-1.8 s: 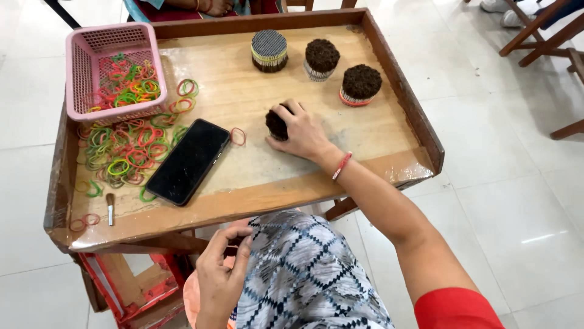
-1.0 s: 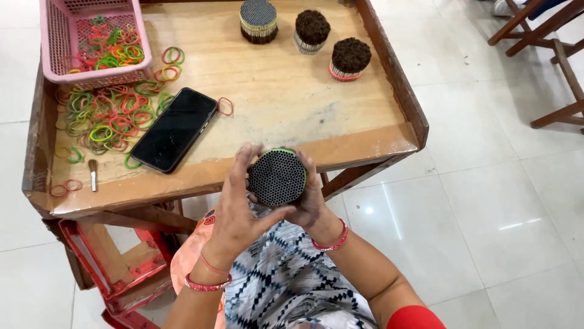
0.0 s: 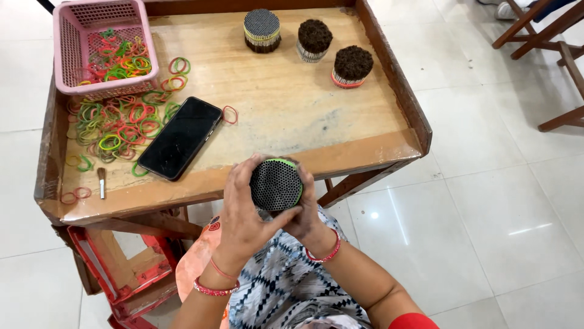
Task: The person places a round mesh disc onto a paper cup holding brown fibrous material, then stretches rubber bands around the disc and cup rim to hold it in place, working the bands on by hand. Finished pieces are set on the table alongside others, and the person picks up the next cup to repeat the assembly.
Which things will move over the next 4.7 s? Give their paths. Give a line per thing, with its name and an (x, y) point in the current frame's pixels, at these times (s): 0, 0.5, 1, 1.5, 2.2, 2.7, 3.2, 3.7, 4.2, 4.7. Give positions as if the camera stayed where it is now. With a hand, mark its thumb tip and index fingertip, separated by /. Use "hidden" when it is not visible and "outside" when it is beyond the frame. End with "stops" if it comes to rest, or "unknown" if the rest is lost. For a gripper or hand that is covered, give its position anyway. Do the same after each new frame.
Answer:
left hand: (298, 214)/(256, 159) (289, 209)/(245, 152) (293, 215)/(253, 155) (295, 211)/(247, 161) (298, 209)/(249, 162) (298, 208)/(253, 159) (296, 207)/(245, 162) (279, 216)/(242, 151) (286, 217)/(246, 155) (294, 210)/(254, 158)
right hand: (305, 166)/(273, 161) (306, 165)/(267, 161) (309, 160)/(267, 155) (316, 168)/(276, 152) (325, 168)/(281, 147) (319, 167)/(280, 150) (318, 168)/(280, 152) (312, 165)/(270, 159) (304, 168)/(260, 167) (298, 173)/(264, 169)

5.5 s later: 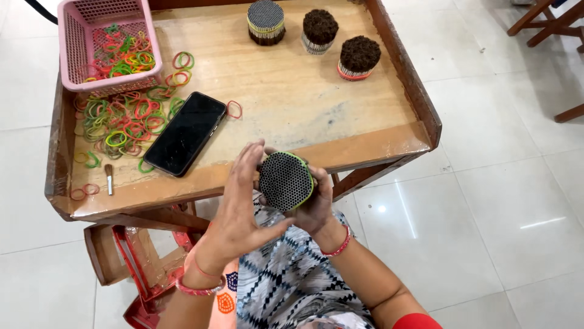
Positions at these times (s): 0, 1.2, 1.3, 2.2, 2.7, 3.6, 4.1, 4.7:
round bundle of brown fibre tufts with green band: (287, 182) (281, 188) (280, 188) (289, 177) (310, 106) (293, 93) (302, 164) (299, 183)
red rubber band: (235, 110) (235, 110) (235, 110) (235, 110) (235, 110) (253, 136) (263, 150) (266, 166)
left hand: (290, 219)/(263, 152) (300, 216)/(252, 160) (299, 216)/(255, 159) (297, 205)/(247, 171) (264, 207)/(243, 181) (236, 119)/(238, 107) (246, 142)/(248, 138) (303, 218)/(256, 151)
right hand: (313, 165)/(273, 151) (311, 168)/(278, 163) (310, 167)/(278, 164) (323, 162)/(289, 147) (295, 118)/(306, 85) (281, 109)/(289, 84) (329, 137)/(284, 139) (331, 156)/(290, 154)

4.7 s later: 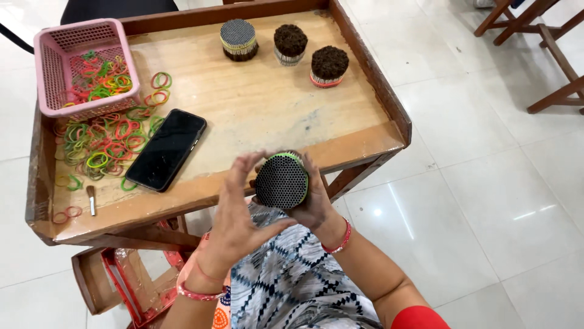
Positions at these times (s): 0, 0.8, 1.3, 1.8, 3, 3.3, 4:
round bundle of brown fibre tufts with green band: (282, 180) (281, 180) (281, 177) (280, 179) (271, 189) (268, 191) (265, 195)
red rubber band: (243, 162) (232, 160) (230, 179) (234, 178) (238, 163) (241, 160) (244, 162)
left hand: (286, 213)/(234, 149) (293, 214)/(243, 157) (296, 209)/(236, 174) (295, 207)/(236, 171) (286, 212)/(244, 159) (283, 211)/(248, 156) (279, 214)/(258, 161)
right hand: (310, 152)/(271, 153) (305, 155)/(269, 154) (313, 157)/(275, 149) (318, 165)/(285, 147) (298, 162)/(261, 161) (293, 160)/(260, 164) (283, 162)/(257, 170)

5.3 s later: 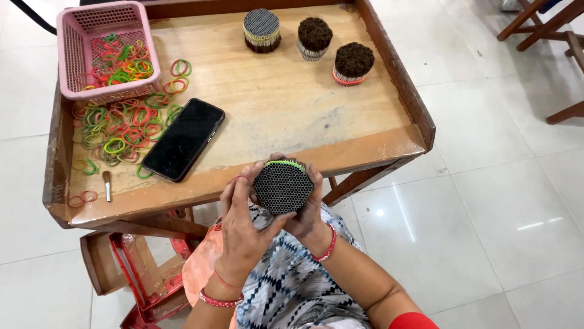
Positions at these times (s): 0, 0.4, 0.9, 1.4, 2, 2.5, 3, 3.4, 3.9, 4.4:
round bundle of brown fibre tufts with green band: (283, 186) (298, 109) (294, 93) (278, 161) (299, 167) (298, 165) (324, 146) (286, 189) (277, 203) (271, 206)
red rubber band: (239, 178) (224, 184) (199, 204) (265, 134) (289, 198) (284, 190) (279, 182) (199, 211) (247, 191) hidden
left hand: (288, 212)/(246, 171) (264, 214)/(228, 178) (216, 218)/(207, 197) (298, 185)/(273, 131) (300, 213)/(279, 199) (300, 212)/(299, 200) (271, 250)/(264, 248) (200, 213)/(174, 181) (278, 234)/(243, 174) (249, 205)/(248, 176)
right hand: (315, 162)/(277, 155) (278, 126)/(290, 90) (281, 108)/(289, 79) (298, 134)/(272, 131) (332, 139)/(289, 141) (333, 141)/(289, 140) (355, 131)/(311, 126) (328, 172)/(279, 157) (275, 251)/(273, 180) (272, 244)/(263, 187)

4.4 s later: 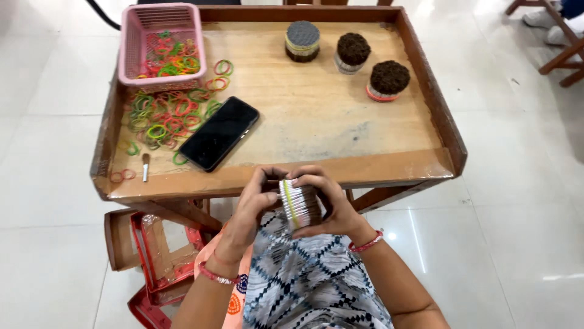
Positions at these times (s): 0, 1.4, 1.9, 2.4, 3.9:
round bundle of brown fibre tufts with green band: (299, 203) (338, 102) (322, 169) (327, 186) (338, 192)
yellow rubber band: (218, 83) hidden (280, 151) (297, 191) (269, 197)
left hand: (278, 198)/(280, 171) (235, 64)/(235, 59) (262, 147)/(268, 142) (309, 214)/(285, 157) (273, 196)/(257, 160)
right hand: (296, 239)/(295, 183) (328, 97)/(325, 92) (354, 148)/(304, 144) (358, 173)/(323, 161) (376, 199)/(335, 161)

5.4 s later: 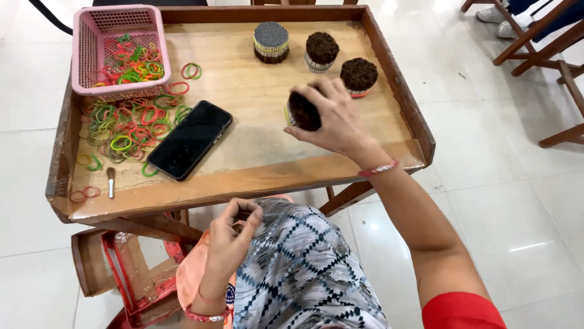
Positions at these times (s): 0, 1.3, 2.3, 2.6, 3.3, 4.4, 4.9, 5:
round bundle of brown fibre tufts with green band: (302, 111) (279, 176) (295, 182) (292, 186) (284, 188) (338, 112) (365, 107) (365, 107)
round bundle of brown fibre tufts with white base: (321, 52) (321, 52) (321, 52) (321, 52) (321, 52) (321, 52) (306, 54) (292, 79)
left hand: (257, 212)/(256, 211) (301, 204)/(250, 141) (298, 216)/(263, 152) (304, 211)/(247, 156) (299, 216)/(260, 156) (253, 173)/(245, 152) (226, 189)/(225, 177) (186, 180)/(185, 170)
right hand: (287, 137)/(293, 97) (302, 146)/(270, 151) (334, 162)/(285, 154) (327, 167)/(283, 157) (317, 167)/(276, 162) (320, 125)/(332, 98) (295, 74)/(305, 43) (282, 97)/(291, 65)

